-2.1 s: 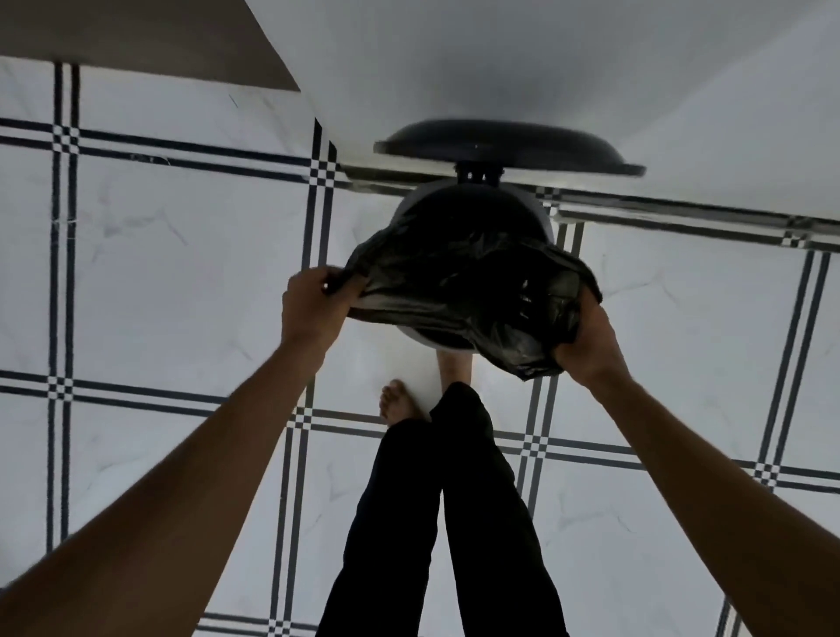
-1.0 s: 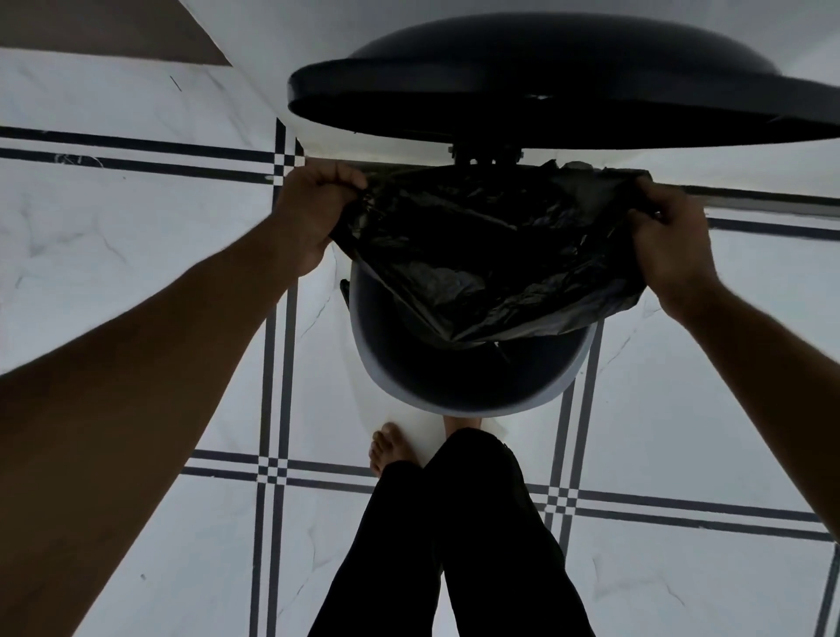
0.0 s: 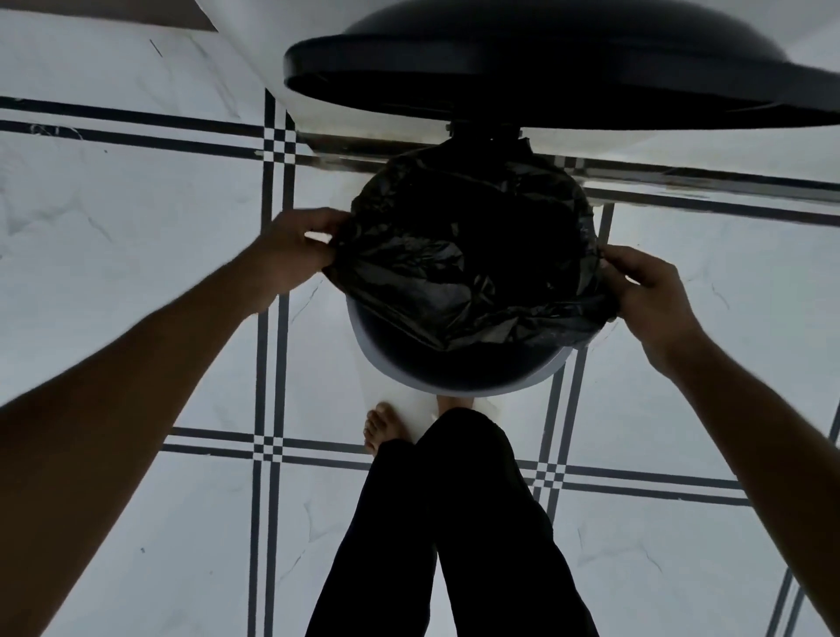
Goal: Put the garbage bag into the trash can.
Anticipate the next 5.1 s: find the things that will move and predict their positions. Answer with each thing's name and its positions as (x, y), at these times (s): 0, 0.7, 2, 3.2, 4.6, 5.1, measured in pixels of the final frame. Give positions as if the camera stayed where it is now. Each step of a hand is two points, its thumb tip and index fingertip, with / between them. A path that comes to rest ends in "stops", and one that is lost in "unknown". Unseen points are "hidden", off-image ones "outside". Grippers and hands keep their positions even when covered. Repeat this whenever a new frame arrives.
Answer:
black garbage bag: (472, 247) (467, 256) (468, 260) (467, 259) (464, 261) (461, 264)
left hand: (335, 255)/(359, 225) (328, 317)/(350, 298) (352, 356)/(368, 360) (368, 371)/(385, 368) (379, 378)/(383, 359) (353, 327)/(352, 329)
right hand: (600, 265)/(581, 251) (578, 364)/(577, 356) (554, 360)/(560, 347) (573, 363)/(566, 356) (562, 356)/(545, 342) (589, 309)/(584, 309)

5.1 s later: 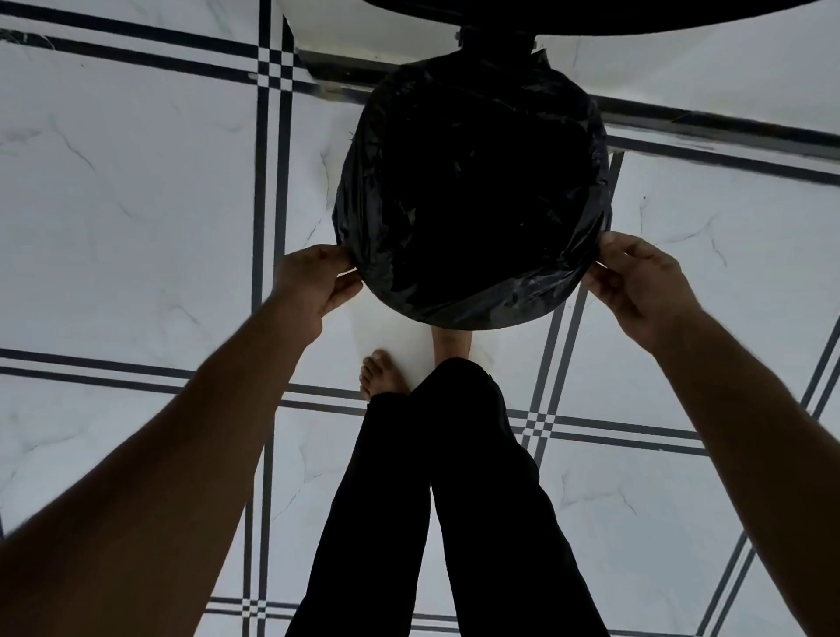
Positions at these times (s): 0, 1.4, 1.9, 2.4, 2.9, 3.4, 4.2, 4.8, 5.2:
black garbage bag: (472, 189) (481, 193) (485, 212) (474, 203) (489, 186) (480, 193) stops
right hand: (598, 243)/(594, 242) (576, 231)/(603, 144) (581, 234)/(593, 150) (578, 232)/(591, 154) (639, 206)/(639, 205) (637, 212)/(566, 219) (608, 243)/(563, 255) (605, 288)/(558, 293) (584, 278)/(534, 280)

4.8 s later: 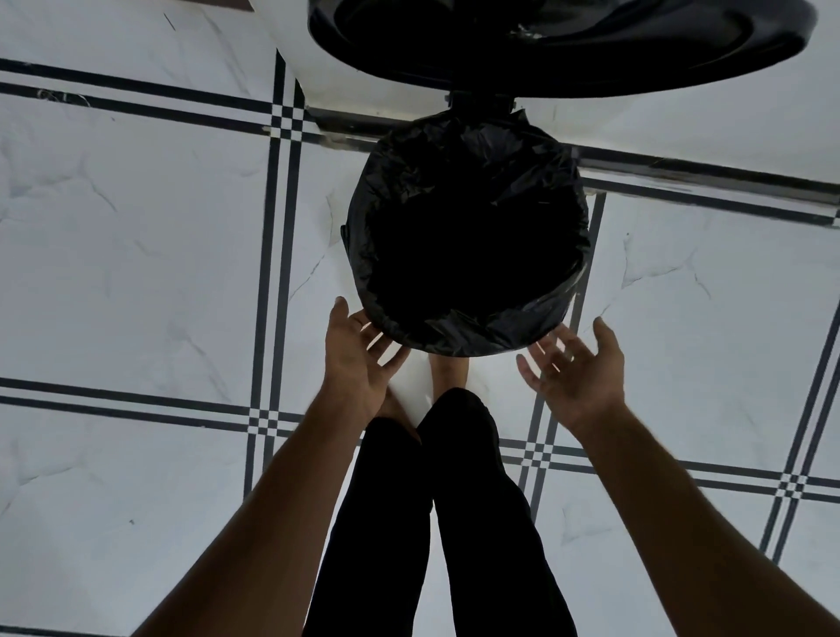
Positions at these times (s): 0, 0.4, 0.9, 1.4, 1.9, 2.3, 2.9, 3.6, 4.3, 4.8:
left hand: (345, 303)/(383, 305) (346, 310)/(386, 311) (345, 309)/(388, 307) (333, 255)/(359, 259) (376, 143)/(385, 161) (372, 119)/(380, 147) (403, 91)/(400, 139) (424, 228)/(430, 206) (491, 259)/(482, 264) (484, 197)/(463, 205)
right hand: (590, 318)/(547, 323) (570, 309)/(524, 311) (609, 297)/(560, 295) (605, 266)/(579, 280) (563, 162)/(556, 160) (538, 132)/(538, 133) (541, 111)/(533, 145) (580, 214)/(565, 216) (577, 249)/(564, 236) (577, 250)/(562, 234)

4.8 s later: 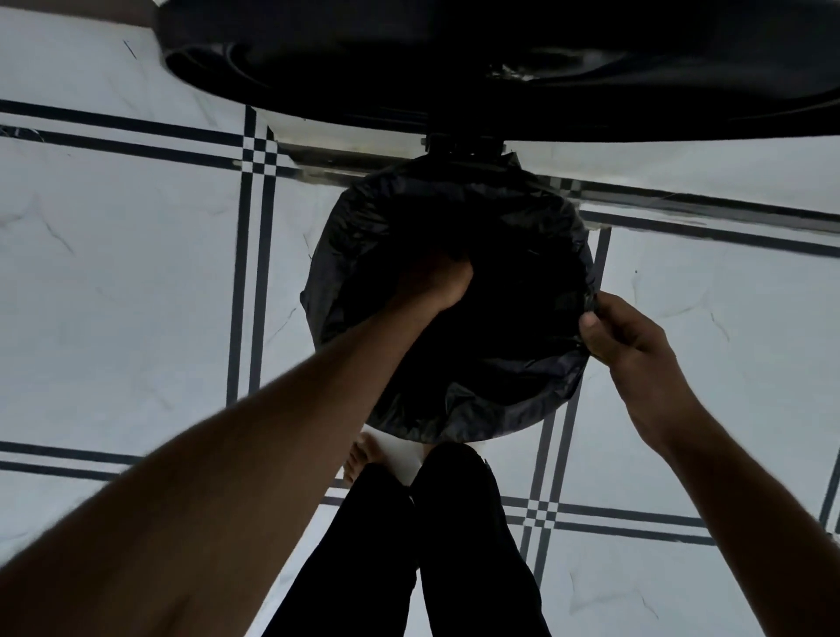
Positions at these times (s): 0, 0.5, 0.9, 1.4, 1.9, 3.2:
black garbage bag: (457, 299) (458, 300) (452, 293) (470, 328) (470, 328) hidden
round black trash can lid: (532, 55) (532, 55) (532, 55) (531, 63) (473, 262) (448, 297)
left hand: (472, 247)/(450, 250) (466, 278)/(454, 263) (449, 305)/(429, 282) (334, 285)/(360, 270) (285, 327)/(273, 292) (330, 394)/(307, 378)
right hand: (583, 317)/(564, 294) (583, 317)/(566, 292) (580, 312)/(561, 295) outside (699, 352)/(710, 303) (553, 400)/(579, 372)

